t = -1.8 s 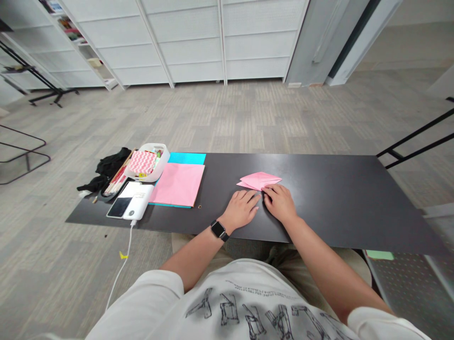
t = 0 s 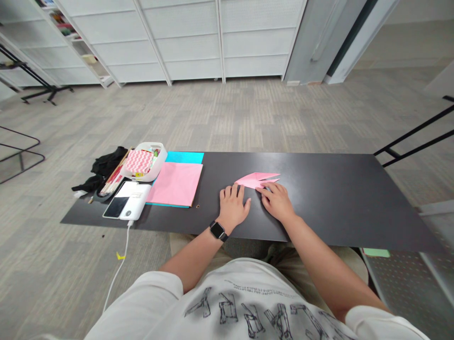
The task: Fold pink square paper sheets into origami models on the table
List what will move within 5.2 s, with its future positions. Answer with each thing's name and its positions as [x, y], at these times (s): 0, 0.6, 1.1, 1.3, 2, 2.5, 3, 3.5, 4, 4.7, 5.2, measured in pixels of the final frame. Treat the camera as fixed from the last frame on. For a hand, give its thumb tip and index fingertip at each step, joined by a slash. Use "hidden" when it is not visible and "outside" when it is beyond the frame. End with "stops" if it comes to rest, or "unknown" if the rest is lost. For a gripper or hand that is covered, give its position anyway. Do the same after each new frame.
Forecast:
folded pink origami paper: [256, 180] [256, 188] [252, 191] stops
left hand: [249, 200]/[245, 186] [235, 190]/[237, 183] [238, 190]/[244, 186] [239, 190]/[244, 187] [247, 195]/[247, 194] [248, 200]/[250, 193] [250, 213]/[251, 196] [252, 208]/[255, 198] [251, 210]/[252, 193] [245, 195]/[249, 188] [246, 195]/[251, 179]
right hand: [264, 196]/[256, 189] [261, 195]/[259, 194] [261, 195]/[255, 193] [260, 193]/[253, 192] [260, 191]/[251, 189] [254, 196]/[249, 190] stops

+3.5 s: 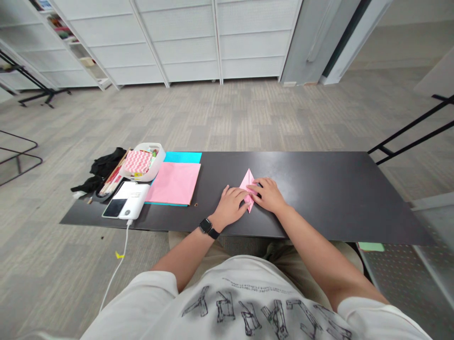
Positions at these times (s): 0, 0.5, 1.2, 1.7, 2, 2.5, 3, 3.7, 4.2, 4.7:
left hand: [249, 205]/[252, 195] [248, 206]/[249, 191] [243, 192]/[246, 185] [243, 193]/[248, 177] [244, 187]/[248, 175] [248, 195]/[248, 188] [249, 200]/[249, 188] [247, 199]/[252, 192] [247, 191]/[246, 185] [244, 187]/[245, 185]
right hand: [252, 194]/[246, 188] [251, 194]/[246, 188] [249, 196]/[246, 189] [250, 196]/[247, 188] [250, 196]/[247, 188] [254, 189]/[250, 183] [254, 190]/[249, 183] [259, 186]/[251, 179] [258, 191]/[251, 188] [258, 187]/[251, 184]

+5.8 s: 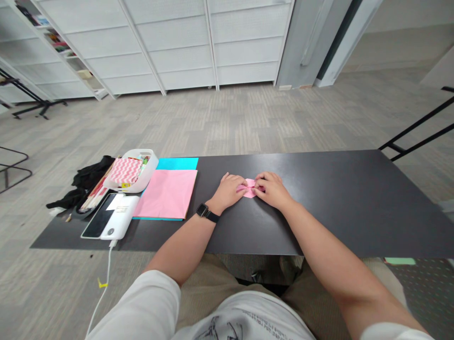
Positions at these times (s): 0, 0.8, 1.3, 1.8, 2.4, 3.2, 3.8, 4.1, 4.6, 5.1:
left hand: [246, 190]/[247, 189] [247, 191]/[247, 192] [245, 191]/[248, 192] [241, 183]/[243, 180] [245, 189]/[248, 184] [242, 188]/[249, 184] [246, 191]/[245, 192] [248, 191]/[245, 193] [245, 190]/[247, 189] [246, 191]/[252, 193]
right hand: [254, 189]/[257, 192] [257, 188]/[255, 179] [257, 188]/[253, 184] [256, 189]/[252, 187] [257, 190]/[250, 192] [257, 189]/[250, 186] [254, 188]/[251, 188] [253, 190]/[251, 189] [254, 189]/[252, 188] [255, 188]/[252, 182]

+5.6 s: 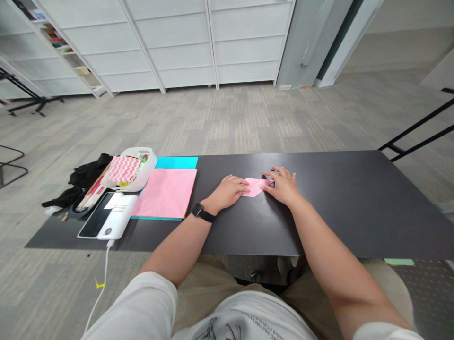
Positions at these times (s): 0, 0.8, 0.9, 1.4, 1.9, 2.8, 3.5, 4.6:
right hand: [263, 186]/[263, 176] [255, 187]/[251, 183] [255, 187]/[251, 182] [257, 194]/[251, 184] [259, 182]/[256, 184] [258, 187]/[261, 192] [258, 184]/[258, 179] [256, 188]/[256, 190]

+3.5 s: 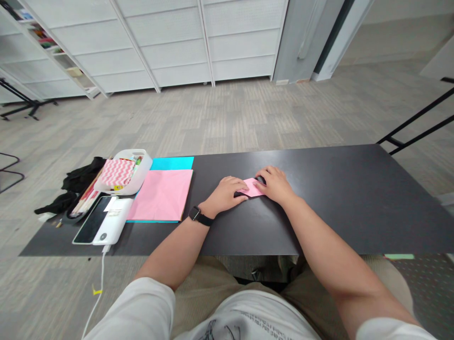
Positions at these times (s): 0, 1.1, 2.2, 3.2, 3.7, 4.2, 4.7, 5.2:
left hand: [247, 196]/[250, 193] [241, 188]/[243, 189] [239, 188]/[247, 190] [238, 193]/[241, 193] [245, 194]/[249, 182] [246, 195]/[249, 190] [244, 195]/[247, 188] [243, 199]/[248, 194]
right hand: [255, 182]/[255, 178] [253, 187]/[253, 189] [250, 186]/[248, 180] [251, 186]/[249, 180] [252, 185]/[252, 177] [255, 180]/[254, 177] [254, 184]/[250, 181] [254, 183]/[248, 184]

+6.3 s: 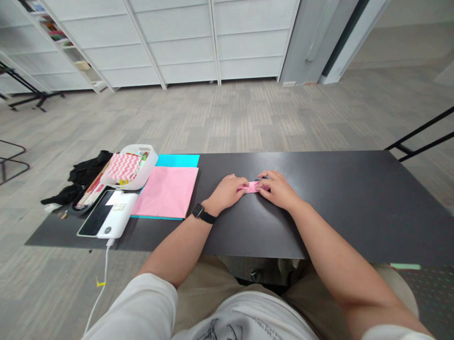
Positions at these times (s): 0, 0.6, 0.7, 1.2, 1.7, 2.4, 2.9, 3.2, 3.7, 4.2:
right hand: [259, 188]/[258, 191] [261, 186]/[259, 186] [260, 185]/[258, 184] [258, 186]/[258, 176] [264, 183]/[262, 175] [258, 184]/[255, 181] [257, 186]/[254, 182] [256, 187]/[253, 184] [256, 187]/[253, 186] [256, 187]/[252, 182]

